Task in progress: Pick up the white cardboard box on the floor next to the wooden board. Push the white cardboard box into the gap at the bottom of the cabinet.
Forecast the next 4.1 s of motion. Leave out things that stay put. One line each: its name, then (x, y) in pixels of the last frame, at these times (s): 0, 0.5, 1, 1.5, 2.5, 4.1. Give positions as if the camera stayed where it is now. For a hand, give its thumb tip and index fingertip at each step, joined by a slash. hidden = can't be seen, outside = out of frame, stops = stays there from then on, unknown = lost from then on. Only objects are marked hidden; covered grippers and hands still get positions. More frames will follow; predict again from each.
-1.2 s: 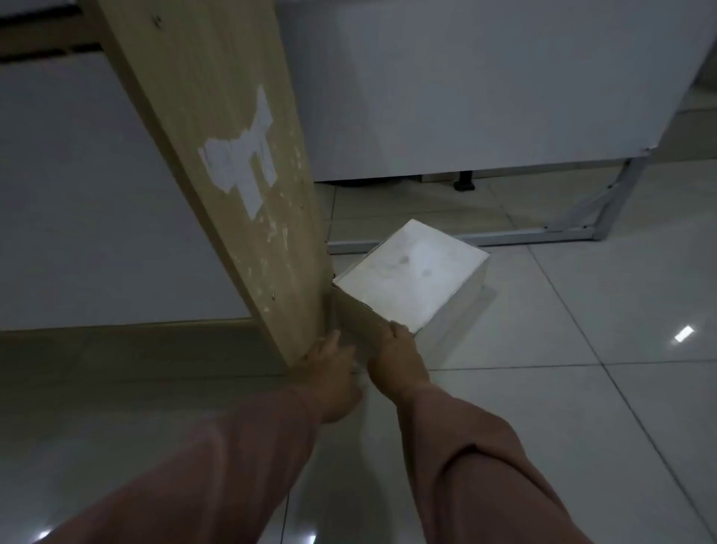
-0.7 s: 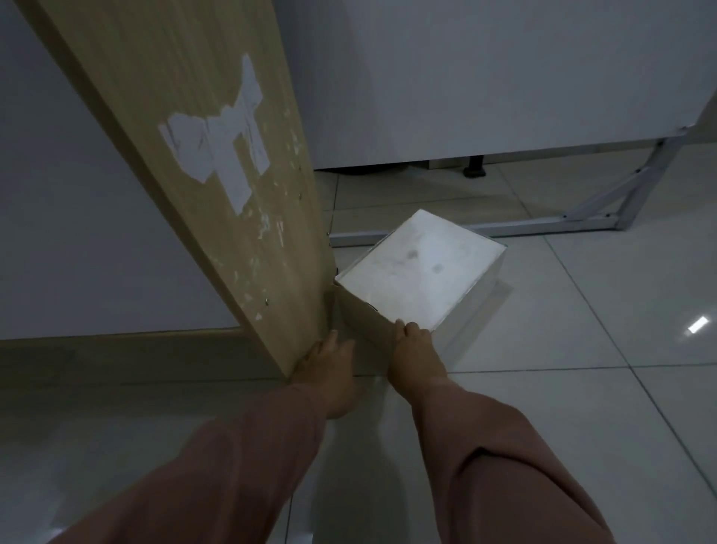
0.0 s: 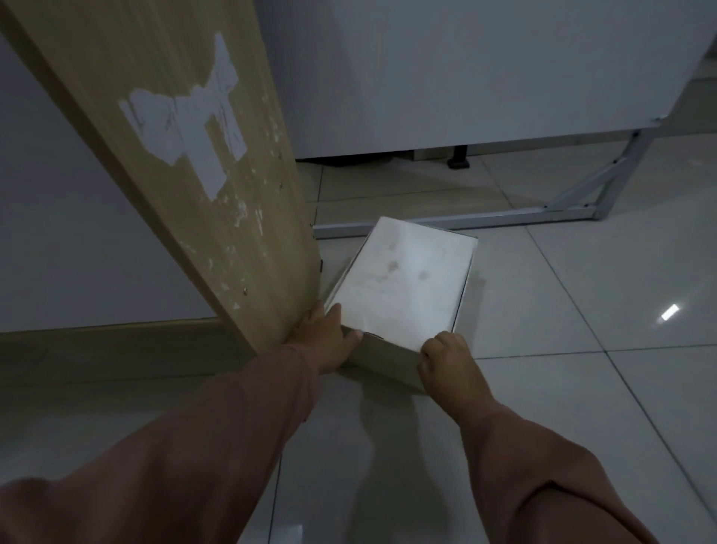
white cardboard box: (402, 289) (406, 292) (391, 300) (388, 305) (386, 356) (380, 412)
left hand: (361, 328)/(336, 300) (361, 325)/(328, 295) (363, 342)/(315, 318) (336, 358)/(333, 362) (326, 375)/(341, 389) (278, 473)/(324, 454)
right hand: (429, 354)/(428, 361) (427, 351)/(444, 323) (446, 353)/(455, 314) (456, 349)/(458, 310) (468, 418)/(454, 377) (482, 381)/(439, 387)

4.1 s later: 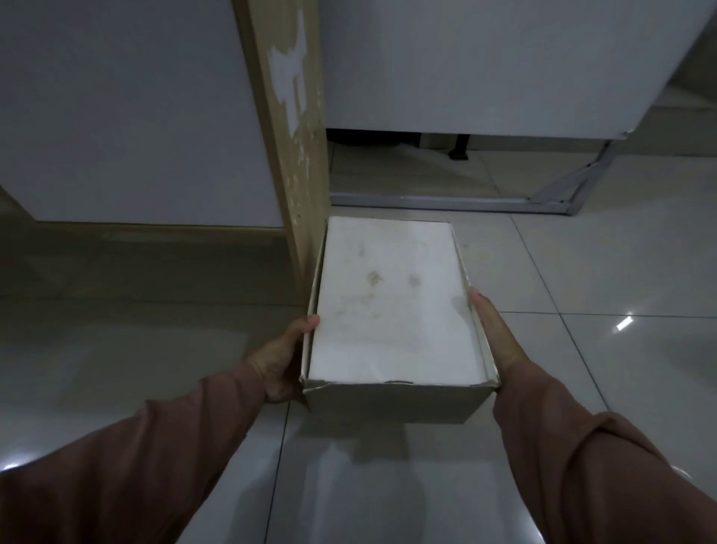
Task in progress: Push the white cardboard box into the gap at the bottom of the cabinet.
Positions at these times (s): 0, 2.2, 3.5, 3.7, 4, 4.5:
white cardboard box: (395, 305) (134, 392) (200, 357) (205, 350) (225, 320) (228, 299)
left hand: (329, 326)/(350, 335) (40, 410)/(80, 437) (143, 525)/(159, 438) (141, 517)/(164, 433) (168, 468)/(185, 385) (199, 410)/(197, 343)
right hand: (469, 287)/(436, 300) (210, 388)/(196, 352) (223, 534)/(210, 459) (219, 539)/(217, 455) (247, 467)/(237, 401) (254, 411)/(243, 350)

